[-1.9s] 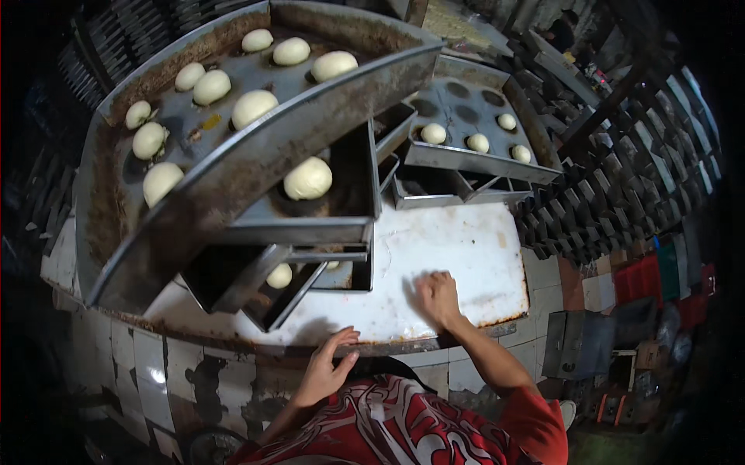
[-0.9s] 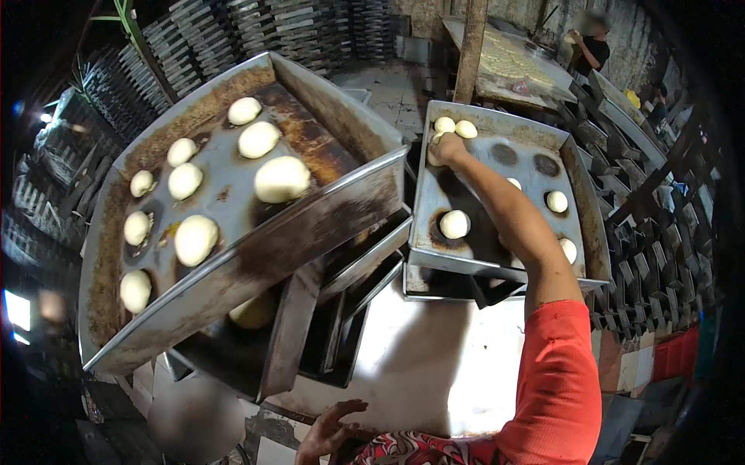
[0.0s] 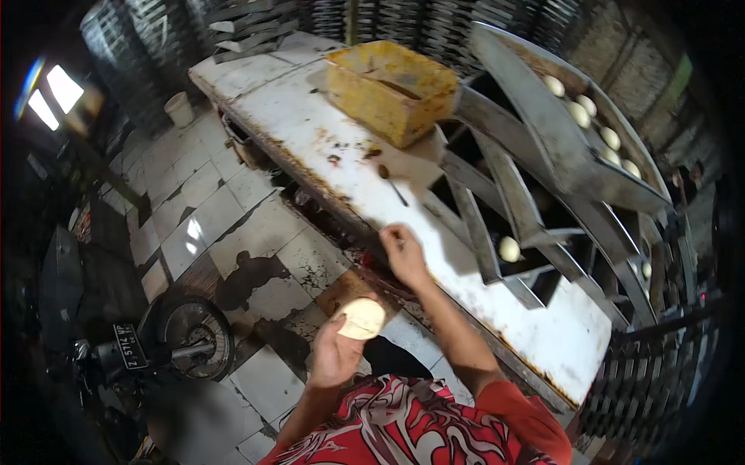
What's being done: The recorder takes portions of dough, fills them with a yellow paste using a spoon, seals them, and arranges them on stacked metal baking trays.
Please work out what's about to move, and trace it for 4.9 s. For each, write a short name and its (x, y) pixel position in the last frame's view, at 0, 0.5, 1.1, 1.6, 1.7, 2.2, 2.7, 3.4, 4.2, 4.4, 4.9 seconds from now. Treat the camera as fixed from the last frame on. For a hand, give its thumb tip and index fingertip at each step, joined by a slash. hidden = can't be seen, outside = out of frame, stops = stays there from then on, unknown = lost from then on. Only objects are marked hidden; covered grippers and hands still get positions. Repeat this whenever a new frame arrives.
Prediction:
metal spoon: (391, 183) (362, 183) (399, 199) stops
pale dough ball: (361, 319) (336, 217) (347, 183) (418, 309) (451, 327) (534, 363) (549, 339) (584, 277) (606, 216) (625, 224) hidden
pale dough ball: hidden hidden hidden hidden hidden (623, 205) (623, 205) (603, 273) (551, 367) (448, 397) (400, 353)
left hand: (343, 316)/(364, 300) (326, 213)/(330, 208) (326, 170)/(351, 168) (427, 297)/(444, 299) (452, 317)/(468, 319) (545, 353)/(547, 361) (556, 344)/(566, 321) (639, 206)/(635, 201) (567, 369)/(562, 356) (465, 399)/(457, 386) (397, 378)/(399, 352)
right hand: (394, 231)/(389, 233) (368, 197)/(370, 194) (407, 214)/(416, 209) (433, 303)/(440, 298) (446, 340)/(457, 331) (539, 376)/(549, 371) (557, 337)/(555, 333) (541, 359)/(543, 348) (607, 220)/(608, 210) (630, 212)/(631, 206) (387, 295)/(377, 305)

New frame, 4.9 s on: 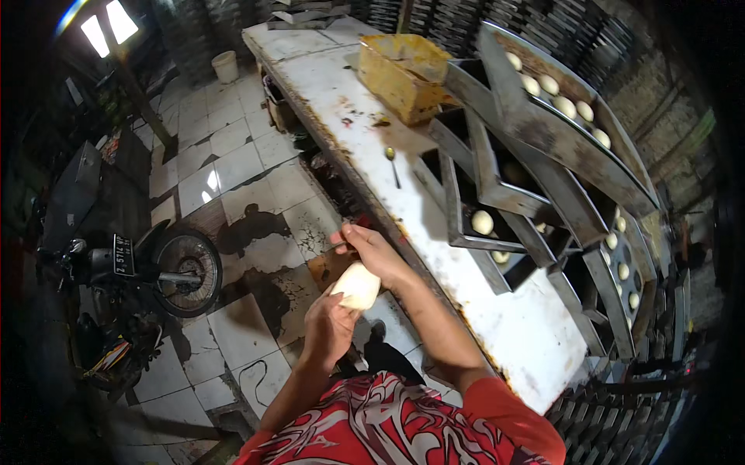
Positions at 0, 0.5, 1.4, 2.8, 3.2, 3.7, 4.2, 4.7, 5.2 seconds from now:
metal spoon: (393, 165) (369, 168) hidden (384, 163) (394, 161) stops
pale dough ball: (356, 286) (314, 220) (324, 110) (327, 137) (340, 174) (376, 233) (444, 330) (476, 327) (504, 358)
left hand: (343, 299)/(353, 278) (318, 215)/(316, 206) (319, 97)/(328, 107) (314, 120)/(326, 119) (327, 156)/(346, 163) (365, 227)/(383, 239) (441, 326)/(452, 324) (478, 306)/(485, 314) (522, 344)/(524, 348)
right hand: (356, 224)/(347, 234) (371, 176)/(375, 177) (404, 98)/(399, 99) (390, 165)/(386, 165) (381, 173)/(384, 175) (392, 219)/(400, 214) (453, 345)/(466, 334) (474, 338)/(492, 339) (495, 385)/(507, 381)

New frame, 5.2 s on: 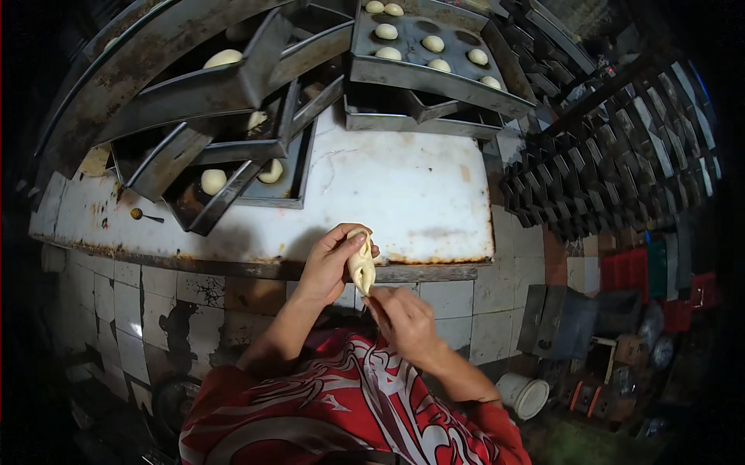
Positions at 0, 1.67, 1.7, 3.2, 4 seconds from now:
pale dough ball: (361, 262) (377, 241) (383, 233) hidden (472, 45)
left hand: (357, 236)/(367, 234) (380, 240)/(381, 219) (384, 230)/(386, 215) (291, 303)/(289, 283) (371, 232)/(355, 206)
right hand: (370, 303)/(373, 293) (388, 246)/(394, 239) (393, 241)/(399, 235) (361, 226)/(361, 222) (464, 38)/(467, 40)

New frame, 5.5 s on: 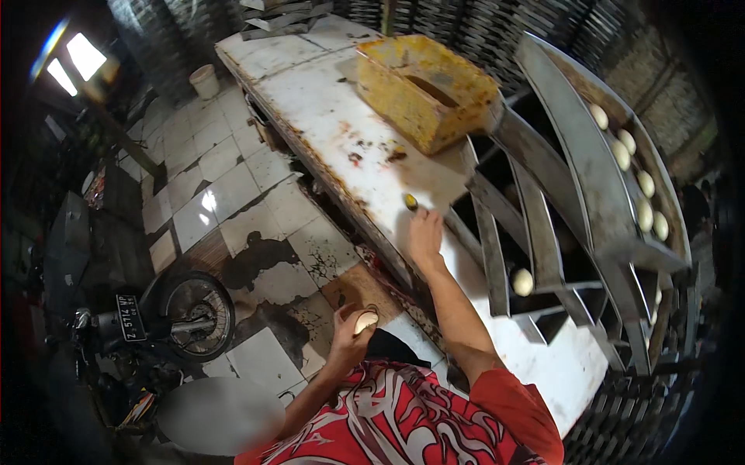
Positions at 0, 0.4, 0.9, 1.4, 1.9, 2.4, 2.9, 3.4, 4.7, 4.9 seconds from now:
metal spoon: (413, 206) (399, 210) (450, 278) (477, 392) (545, 357) stops
pale dough ball: (365, 322) (373, 261) (386, 307) (450, 344) (479, 388) (542, 384) (538, 417) (519, 413) (560, 383) (562, 382)
left hand: (370, 329)/(368, 314) (377, 255)/(382, 241) (382, 290)/(397, 298) (454, 362)/(475, 335) (491, 403)/(514, 367) (551, 379)/(557, 376) (551, 415)/(558, 406) (523, 420)/(536, 409) (573, 390)/(569, 381) (560, 394)/(579, 375)
right hand: (415, 222)/(421, 216) (406, 224)/(405, 228) (439, 297)/(435, 298) (470, 400)/(469, 401) (525, 379)/(519, 375) (546, 399)/(559, 392) (566, 416)/(566, 409) (533, 425)/(536, 421) (555, 418)/(562, 412) (573, 384)/(571, 381)

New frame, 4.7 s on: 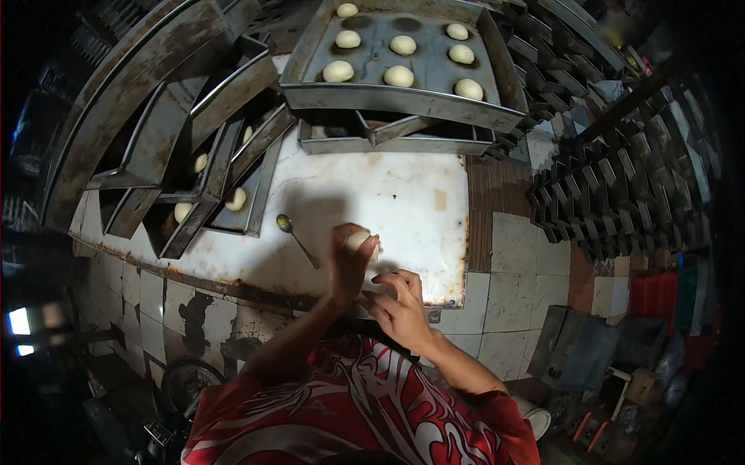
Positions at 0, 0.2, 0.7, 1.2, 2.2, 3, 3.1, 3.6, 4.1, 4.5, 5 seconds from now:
metal spoon: (294, 237) (294, 237) (294, 237) (294, 237) (294, 237) (294, 237) (305, 220) (148, 270) (124, 240) (109, 219) (95, 196)
pale dough ball: (361, 244) (372, 238) (373, 255) (374, 274) (395, 20) stops
pale dough ball: (347, 10) (347, 10) (347, 10) (347, 10) (329, 11) (244, 333) (233, 326) (167, 280) (115, 249) (111, 239) (103, 203)
left hand: (376, 242)/(367, 234) (383, 254)/(375, 217) (267, 315)/(257, 286) (259, 300)/(261, 275) (238, 303)/(237, 287) (217, 341)/(225, 322) (210, 334)/(218, 316) (153, 285)/(154, 271) (100, 251)/(107, 243) (96, 239)/(104, 232) (83, 213)/(91, 204)
right hand: (380, 293)/(377, 283) (397, 229)/(394, 226) (386, 210)/(392, 220) (368, 262)/(369, 248) (323, 8)/outside (265, 246)/(272, 242) (306, 234)/(317, 224) (151, 270)/(151, 268) (119, 156)/(124, 156) (128, 166)/(134, 164) (93, 200)/(93, 198)

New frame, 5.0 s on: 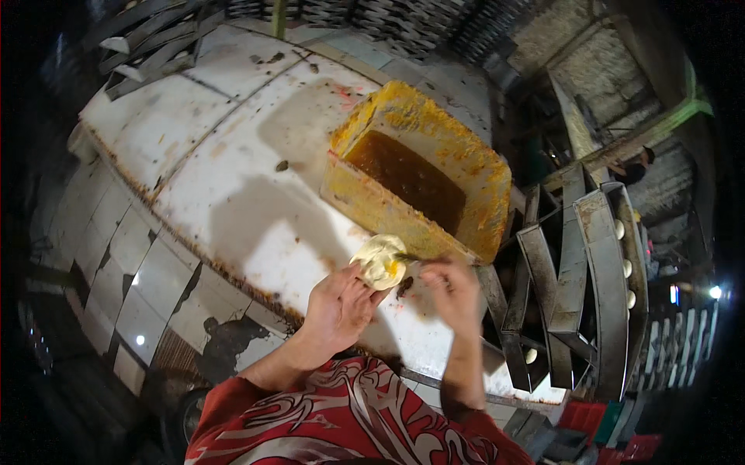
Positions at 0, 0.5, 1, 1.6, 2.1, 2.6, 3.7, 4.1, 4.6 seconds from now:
metal spoon: (410, 259) (423, 325) (438, 331) stops
pale dough ball: (381, 262) (380, 352) (401, 426) (501, 414) (541, 373) hidden (599, 253) (599, 253) hidden
left hand: (347, 264)/(370, 255) (377, 370)/(368, 335) (398, 427)/(401, 410) (506, 418)/(509, 407) (542, 387)/(554, 372) (515, 419)/(521, 405) (581, 347)/(580, 339) (560, 380)/(560, 375) outside
right hand: (420, 273)/(420, 269) (432, 329)/(431, 323) (417, 438)/(413, 433) (509, 432)/(515, 427) (554, 367)/(550, 364) (540, 370)/(537, 371) (609, 242)/(603, 230) (595, 371)/(592, 371) (457, 380)/(453, 376)

